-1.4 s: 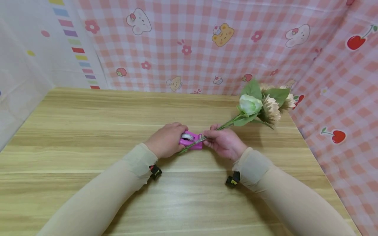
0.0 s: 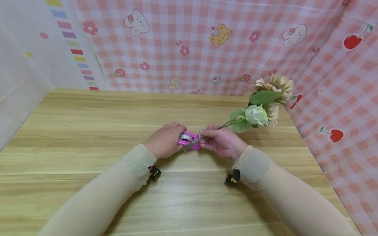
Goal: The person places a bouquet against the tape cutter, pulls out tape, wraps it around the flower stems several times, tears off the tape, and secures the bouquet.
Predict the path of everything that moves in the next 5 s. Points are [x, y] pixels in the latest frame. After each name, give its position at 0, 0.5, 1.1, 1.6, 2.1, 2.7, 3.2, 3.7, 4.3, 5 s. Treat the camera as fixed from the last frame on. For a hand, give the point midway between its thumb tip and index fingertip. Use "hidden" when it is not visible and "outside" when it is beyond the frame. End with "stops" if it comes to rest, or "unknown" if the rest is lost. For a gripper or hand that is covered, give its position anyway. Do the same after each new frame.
artificial flower bouquet: [248, 113] [247, 113] [247, 110] [246, 109] [247, 105] [244, 110] [245, 111] [245, 111] [244, 111] [243, 114]
right hand: [203, 131] [203, 134] [206, 132] [204, 129] [204, 128] [209, 128] [213, 128] [213, 127] [213, 131] [200, 138]

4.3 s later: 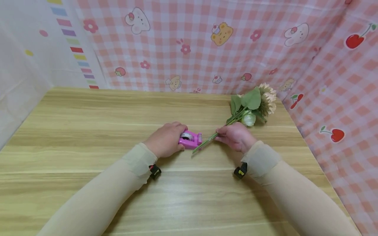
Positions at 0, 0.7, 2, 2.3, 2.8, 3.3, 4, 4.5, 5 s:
artificial flower bouquet: [245, 111] [244, 113] [244, 113] [244, 113] [244, 113] [245, 111] [242, 111] [234, 113] [225, 116]
right hand: [214, 131] [201, 137] [203, 139] [203, 139] [202, 140] [205, 139] [208, 140] [209, 149] [215, 161]

